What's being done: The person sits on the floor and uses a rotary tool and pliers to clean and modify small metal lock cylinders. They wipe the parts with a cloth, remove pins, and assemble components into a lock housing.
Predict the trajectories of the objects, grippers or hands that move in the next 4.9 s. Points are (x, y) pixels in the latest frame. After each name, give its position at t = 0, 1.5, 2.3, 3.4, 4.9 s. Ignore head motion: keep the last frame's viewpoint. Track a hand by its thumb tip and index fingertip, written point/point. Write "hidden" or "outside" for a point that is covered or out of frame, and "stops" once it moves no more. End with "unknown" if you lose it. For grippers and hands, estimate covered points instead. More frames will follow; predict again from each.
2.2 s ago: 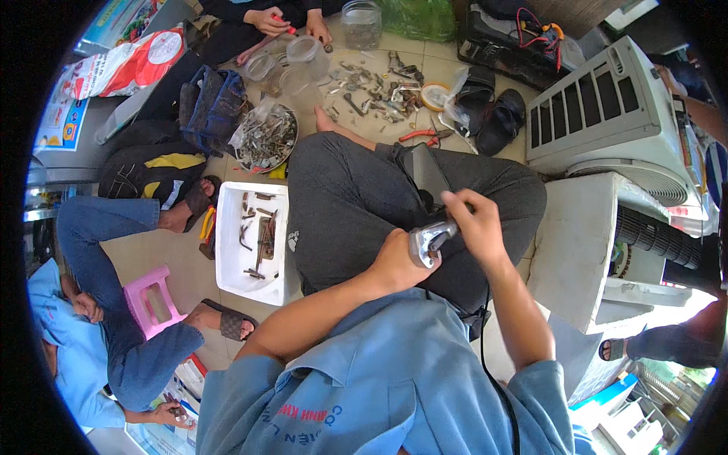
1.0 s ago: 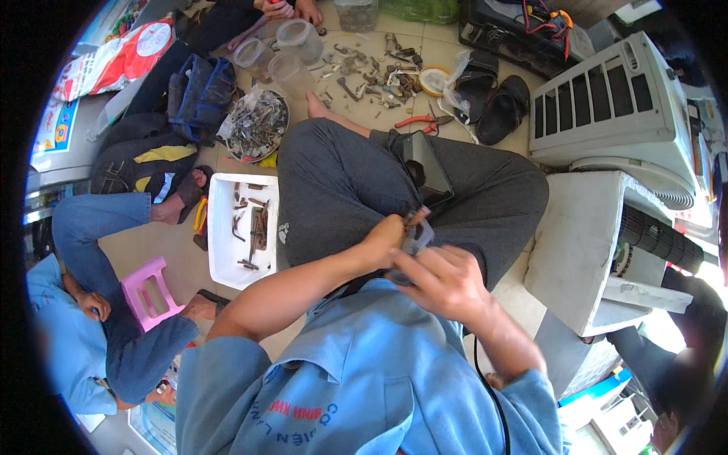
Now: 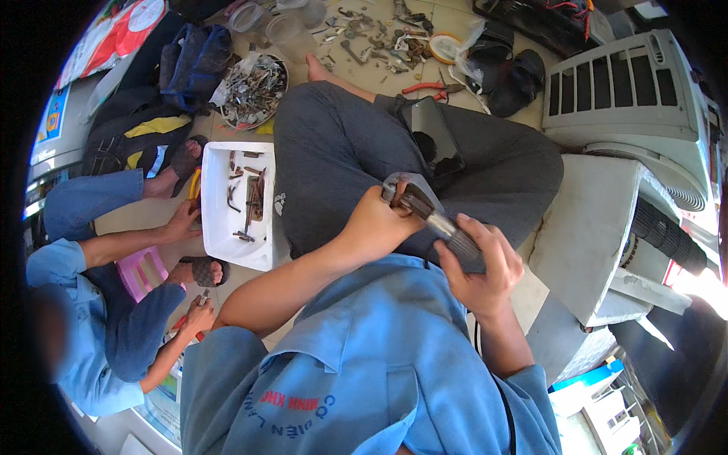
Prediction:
silver tube cutter with dark knob: (432, 217) (427, 229) (411, 215) (442, 185) (510, 121)
short copper pipe: (399, 193) (393, 216) (403, 204) (421, 194) (493, 121)
left hand: (422, 219)/(422, 210) (425, 256)/(416, 231) (411, 221)/(411, 225) (423, 200)/(422, 195) (312, 231)/(302, 218)
right hand: (440, 242)/(462, 216) (438, 252)/(455, 230) (403, 266)/(389, 250) (446, 199)/(435, 184) (504, 106)/(498, 126)

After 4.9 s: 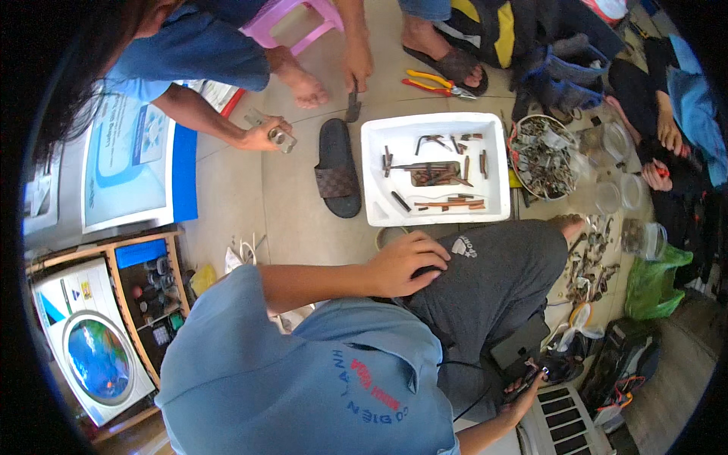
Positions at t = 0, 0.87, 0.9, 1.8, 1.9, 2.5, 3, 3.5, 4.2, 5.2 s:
silver tube cutter with dark knob: (535, 378) (534, 376) (534, 375) (530, 374) (530, 376) (526, 379) (522, 376) (527, 362) (518, 372) (511, 320)
short copper pipe: (532, 365) (533, 364) (533, 362) (528, 362) (528, 363) (527, 367) (520, 363) (517, 362) (513, 361) (523, 306)
steel flaring bar with holes: (271, 132) (271, 132) (271, 132) (271, 132) (271, 132) (387, 78) (376, 78) (415, 123) (514, 277) (470, 274)
left hand: (434, 278)/(445, 266) (313, 158)/(318, 151) (315, 155)/(323, 146) (321, 25)/(348, 27) (360, 33)/(353, 45) (392, 72)/(379, 83) (385, 78)/(381, 83) (485, 62)/(487, 61) (503, 265)/(524, 261) (479, 270)/(491, 258)
right hand: (545, 372)/(529, 368) (544, 373)/(531, 368) (544, 373)/(531, 368) (537, 373)/(530, 366) (535, 374)/(530, 366) (534, 377)/(525, 372) (527, 371)/(523, 366) (528, 362)/(531, 355) (519, 372)/(527, 362) (530, 317)/(512, 299)

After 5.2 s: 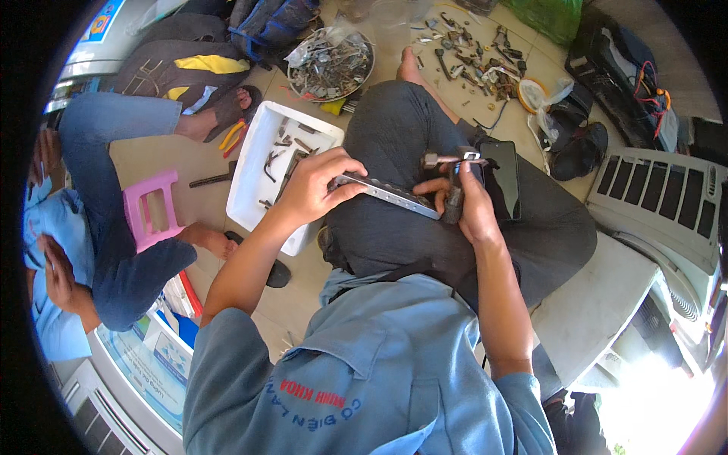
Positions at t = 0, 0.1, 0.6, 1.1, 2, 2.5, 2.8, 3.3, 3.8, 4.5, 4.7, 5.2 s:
silver tube cutter with dark knob: (457, 182) (452, 190) (474, 261) (473, 278) (448, 290) (446, 270) (418, 261) (425, 257) (448, 287) (445, 299) (445, 302) (447, 311)
short copper pipe: (450, 160) (443, 170) (469, 249) (476, 259) (439, 279) (427, 270) (402, 265) (410, 261) (433, 285) (444, 292) (441, 296) (448, 314)
steel flaring bar with holes: (389, 195) (387, 197) (407, 273) (429, 282) (391, 305) (380, 285) (372, 285) (382, 292) (436, 306) (464, 309) (471, 310) (490, 321)
left hand: (366, 189)/(361, 172) (370, 177)/(355, 176) (438, 211)/(395, 237) (453, 245)/(444, 251) (436, 281)/(446, 283) (354, 262)/(354, 241) (363, 253)/(360, 240) (385, 252)/(373, 236) (415, 219)/(431, 242) (430, 254)/(435, 226) (425, 259)/(436, 231) (434, 274)/(440, 250)
right hand: (467, 160)/(437, 168) (463, 169)/(432, 180) (497, 248)/(448, 243) (498, 263)/(457, 263) (464, 271)/(428, 284) (434, 277)/(445, 268) (408, 269)/(425, 246) (417, 268)/(431, 247) (439, 294)/(442, 285) (440, 303)/(452, 287) (438, 307)/(451, 293) (436, 324)/(458, 305)

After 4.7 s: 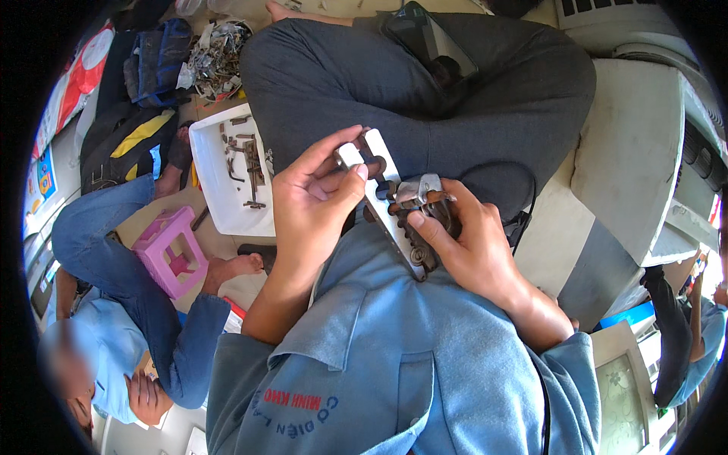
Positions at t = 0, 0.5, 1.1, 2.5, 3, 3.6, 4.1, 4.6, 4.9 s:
silver tube cutter with dark knob: (425, 208) (431, 218) (442, 216) (414, 139) (425, 165) (424, 181) (398, 147) (338, 167) (350, 159)
short copper pipe: (416, 202) (434, 220) (433, 211) (399, 132) (409, 147) (405, 129) (401, 115) (374, 189) (369, 202)
steel flaring bar with holes: (384, 202) (387, 197) (397, 194) (362, 115) (383, 148) (411, 191) (356, 107) (335, 186) (323, 185)
left hand: (361, 169)/(359, 134) (368, 180)/(354, 149) (358, 125)/(368, 138) (290, 49)/(338, 64) (319, 64)/(370, 81) (374, 86)/(420, 110) (297, 61)/(330, 60) (285, 118)/(309, 126) (275, 124)/(305, 129)
right hand: (413, 217)/(434, 193) (421, 239)/(445, 205) (430, 230)/(451, 205) (433, 190)/(416, 162) (431, 225)/(412, 202) (387, 140)/(386, 115) (384, 208)/(376, 161) (286, 133)/(296, 120) (315, 108)/(316, 102)

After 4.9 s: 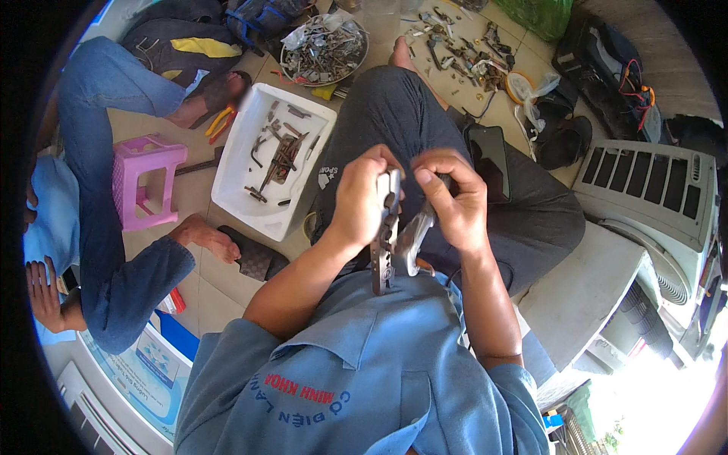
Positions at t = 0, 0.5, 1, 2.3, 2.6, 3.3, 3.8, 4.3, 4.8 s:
silver tube cutter with dark knob: (420, 225) (409, 188) (417, 195) (416, 201) (417, 195) (426, 201) (415, 179) (444, 200) (421, 199)
short copper pipe: (416, 263) (400, 157) hidden (404, 208) (405, 173) (407, 159) (409, 148) (414, 174) (420, 206)
steel flaring bar with holes: (386, 231) (364, 154) (386, 154) (367, 189) (364, 164) (383, 187) (366, 138) (407, 147) (373, 182)
left hand: (377, 159)/(396, 180) (319, 111)/(339, 109) (379, 134)/(384, 146) (322, 108)/(350, 117) (317, 105)/(341, 103) (336, 107)/(363, 118) (322, 91)/(344, 90) (407, 133)/(407, 138) (320, 105)/(351, 120)
right hand: (418, 173)/(420, 168) (421, 213)/(407, 204) (398, 182)/(404, 149) (423, 224)/(448, 199) (410, 231)/(423, 209) (450, 186)/(439, 178) (430, 215)/(412, 203) (403, 189)/(435, 172) (431, 207)/(434, 187)

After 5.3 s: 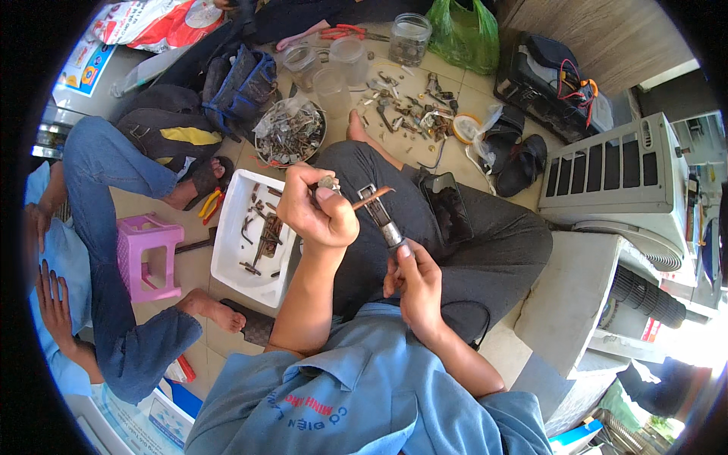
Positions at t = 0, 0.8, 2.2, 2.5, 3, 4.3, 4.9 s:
silver tube cutter with dark knob: (382, 218) (379, 258) (383, 191) (383, 198) (370, 226) (389, 195) (376, 196)
short copper pipe: (371, 198) (390, 280) (372, 165) (374, 166) (370, 238) (358, 234) (318, 180)
steel flaring bar with holes: (330, 187) (343, 261) (329, 165) (337, 169) (319, 226) (323, 219) (296, 175)
left hand: (324, 183)/(325, 177) (316, 244)/(337, 235) (286, 138)/(304, 133) (298, 144)/(314, 141) (275, 208)/(300, 202) (276, 173)/(315, 172) (266, 160)/(286, 159)
right hand: (398, 250)/(392, 242) (375, 190)/(371, 200) (386, 221)/(399, 205) (373, 234)/(397, 211) (376, 181)/(367, 195) (377, 155)/(376, 160) (389, 212)/(373, 203)

